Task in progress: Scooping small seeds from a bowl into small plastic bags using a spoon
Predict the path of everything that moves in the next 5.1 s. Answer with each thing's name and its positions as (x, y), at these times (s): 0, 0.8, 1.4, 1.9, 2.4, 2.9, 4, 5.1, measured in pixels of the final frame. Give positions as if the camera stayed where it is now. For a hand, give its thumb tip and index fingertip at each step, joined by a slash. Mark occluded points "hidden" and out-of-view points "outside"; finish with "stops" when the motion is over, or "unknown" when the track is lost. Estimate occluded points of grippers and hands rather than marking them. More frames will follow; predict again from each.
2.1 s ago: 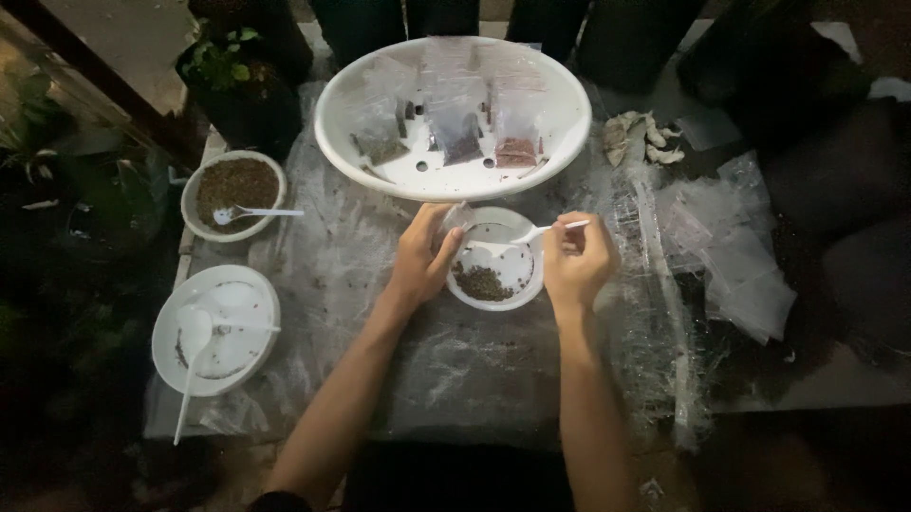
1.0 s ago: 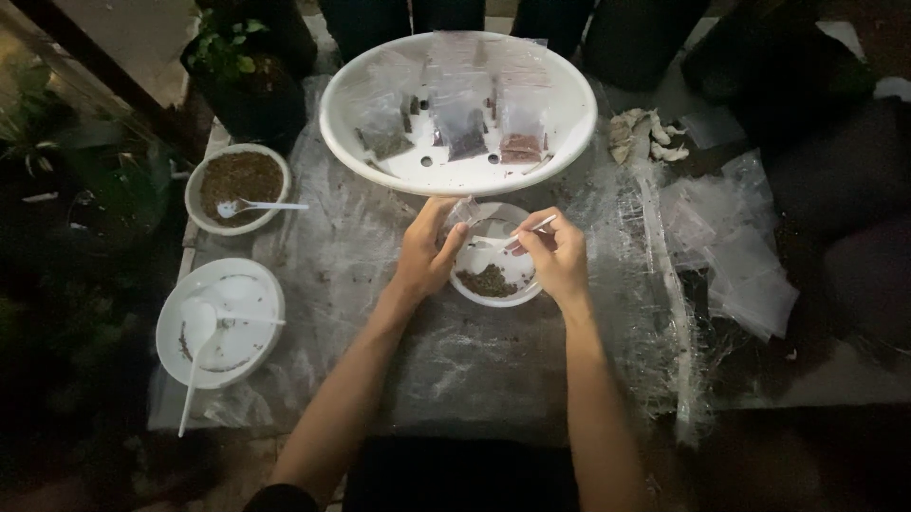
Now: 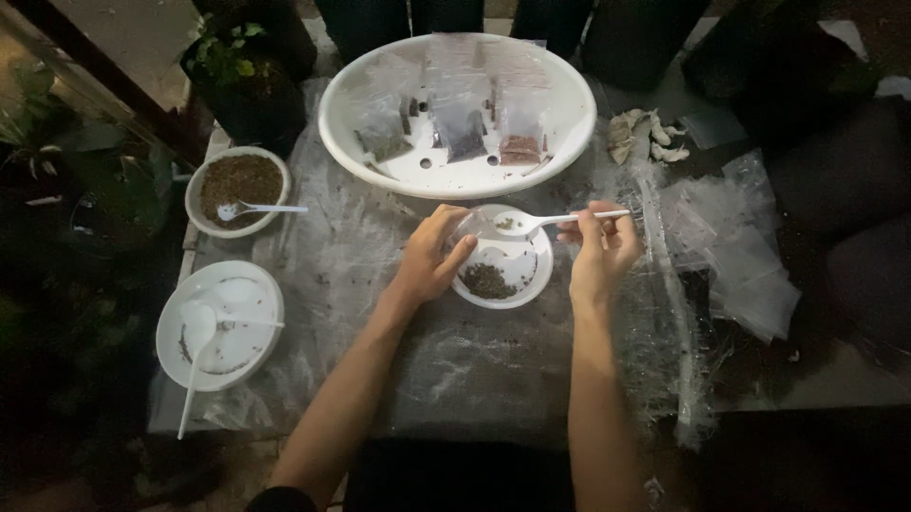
white plastic spoon: (558, 219) (564, 208) (549, 217) (568, 230) (525, 249) (555, 228) (569, 211) (514, 224)
small clear plastic bag: (468, 229) (469, 228) (468, 229) (466, 228) (466, 229) (468, 229) (470, 227) (455, 217)
left hand: (477, 236)/(474, 214) (476, 237)/(476, 214) (476, 237)/(474, 213) (475, 236)/(476, 213) (475, 235)/(476, 213) (477, 238)/(476, 215) (474, 234)/(474, 212) (450, 210)/(463, 195)
right hand: (582, 212)/(590, 209) (577, 209)/(589, 200) (560, 214)/(560, 201) (578, 220)/(581, 200) (528, 242)/(530, 223) (568, 219)/(579, 203) (583, 210)/(593, 206) (525, 225)/(527, 222)

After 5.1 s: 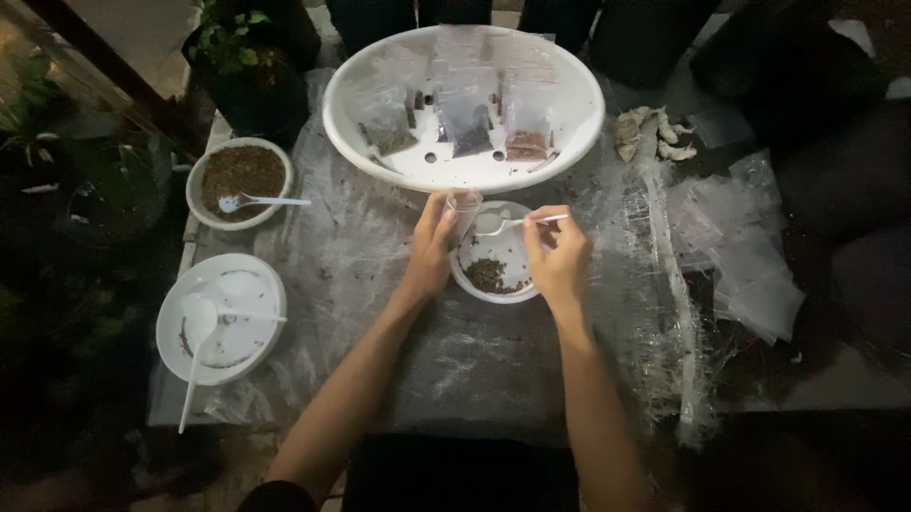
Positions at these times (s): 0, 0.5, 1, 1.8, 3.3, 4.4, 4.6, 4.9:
white plastic spoon: (520, 222) (521, 233) (522, 240) (567, 214) (533, 236) (556, 218) (547, 220) (580, 209)
small clear plastic bag: (461, 213) (461, 213) (464, 214) (480, 228) (478, 224) (481, 229) (480, 229) (478, 221)
left hand: (457, 207)/(470, 191) (453, 205)/(467, 190) (461, 212)/(472, 196) (488, 235)/(494, 212) (478, 230)/(487, 206) (490, 233)/(494, 219) (488, 236)/(493, 219) (476, 225)/(487, 208)
right hand: (531, 223)/(533, 220) (521, 233)/(522, 230) (525, 234)/(531, 225) (585, 209)/(597, 204) (536, 233)/(537, 221) (567, 215)/(575, 207) (559, 219)/(565, 214) (600, 209)/(612, 204)

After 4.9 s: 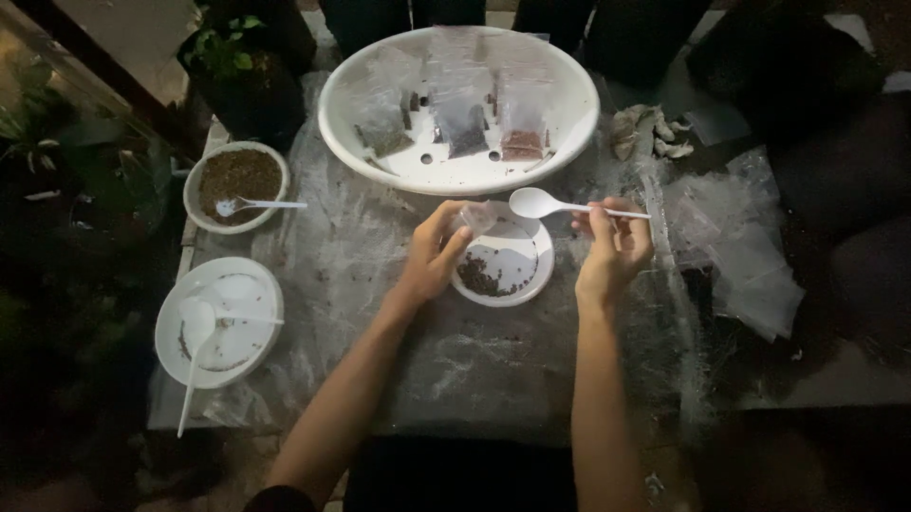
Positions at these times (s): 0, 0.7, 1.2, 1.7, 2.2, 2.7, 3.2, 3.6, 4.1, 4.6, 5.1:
white plastic spoon: (576, 208) (545, 221) (541, 229) stops
small clear plastic bag: (474, 220) (449, 214) (467, 234) (493, 234) (506, 229) (510, 227) (489, 250) (497, 247) (476, 243) (384, 120) (384, 120)
left hand: (471, 225)/(482, 207) (412, 197)/(448, 179) (451, 200)/(473, 193) (506, 260)/(481, 248) (505, 247)/(503, 246) (488, 240)/(502, 231) (491, 239)/(500, 237) (494, 243)/(500, 241) (481, 242)/(484, 246) (415, 119)/(407, 138) (355, 131)/(323, 66)
right hand: (596, 207)/(607, 202) (550, 220)/(567, 206) (470, 276)/(504, 206) (502, 232)/(514, 232) (522, 226)/(533, 230) (525, 227)/(535, 233) (494, 237)/(504, 236) (514, 230)/(517, 231) (554, 217)/(552, 218) (549, 211)/(546, 209) (547, 210)/(540, 207)

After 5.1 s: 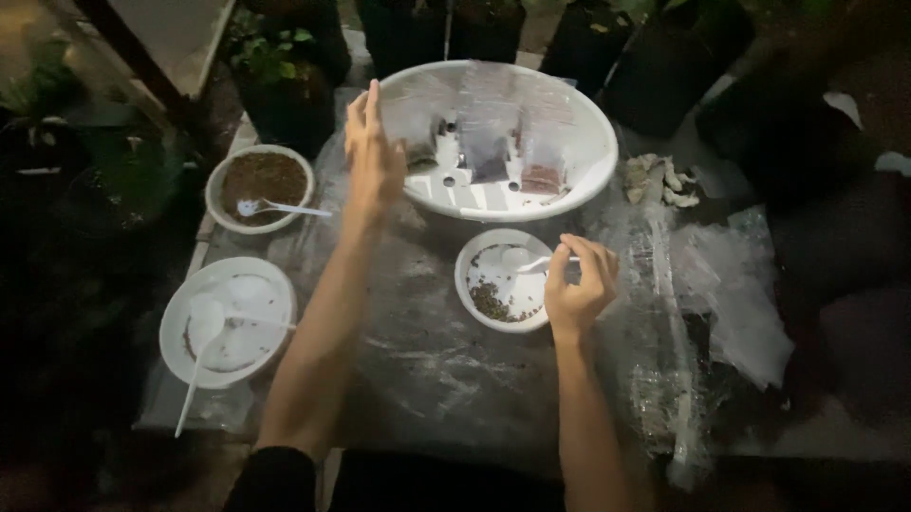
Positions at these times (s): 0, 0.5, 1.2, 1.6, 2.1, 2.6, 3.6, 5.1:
small clear plastic bag: hidden hidden (760, 343) (751, 292) (515, 241) (509, 244) (504, 253) (504, 251)
left hand: (388, 146)/(368, 82) (481, 219)/(469, 179) (492, 229)/(498, 198) (494, 236)/(501, 205) (513, 253)/(511, 214) (505, 238)/(508, 231) (507, 266)/(516, 225) (514, 261)/(515, 234)
right hand: (570, 243)/(564, 239) (620, 248)/(626, 242) (729, 315)/(728, 314) (754, 271)/(753, 262) (536, 234)/(530, 231) (515, 241)/(520, 238) (519, 251)/(517, 251) (503, 260)/(504, 243)

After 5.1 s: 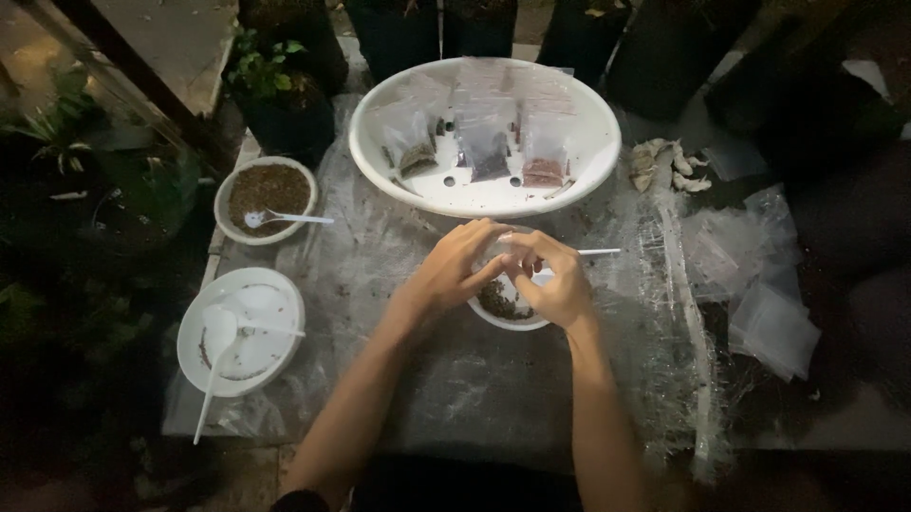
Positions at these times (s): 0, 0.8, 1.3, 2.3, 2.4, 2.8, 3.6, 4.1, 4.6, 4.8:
white plastic spoon: (558, 255) (558, 255) (558, 255) (556, 246) (555, 242) (564, 238) (555, 236) (527, 247) (528, 261) (537, 256)
small clear plastic bag: (503, 250) (494, 248) (469, 244) (461, 243) (461, 242) (460, 240) (464, 237) (468, 242) stops
left hand: (513, 260)/(514, 232) (492, 263)/(492, 235) (475, 255)/(476, 224) (466, 251)/(472, 227) (466, 251)/(470, 225) (466, 251)/(470, 226) (474, 249)/(471, 225) (475, 248)/(472, 226) (481, 257)/(479, 238) (481, 258)/(478, 238)
right hand: (503, 260)/(502, 243) (517, 255)/(515, 237) (542, 238)/(545, 234) (571, 247)/(589, 222) (571, 244)/(593, 217) (580, 232)/(585, 230) (571, 233)/(572, 233) (539, 241)/(546, 240) (537, 251)/(541, 248) (547, 246)/(550, 241)

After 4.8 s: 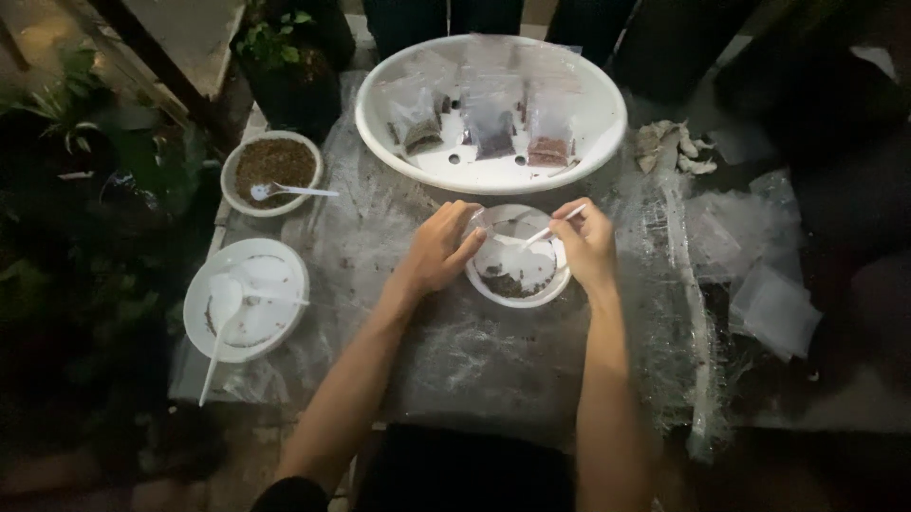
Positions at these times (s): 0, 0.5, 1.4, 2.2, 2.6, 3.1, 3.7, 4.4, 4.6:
white plastic spoon: (541, 233) (536, 214) (541, 219) (531, 239) (548, 233) (538, 217) (565, 207) (563, 225) (552, 234)
right hand: (551, 224)/(555, 218) (549, 214)/(556, 208) (560, 213)/(563, 212) (541, 229)/(545, 224) (561, 219)/(565, 214) (548, 219)/(558, 214) (580, 207)/(587, 210) (577, 215)/(579, 207) (556, 226)/(557, 217)

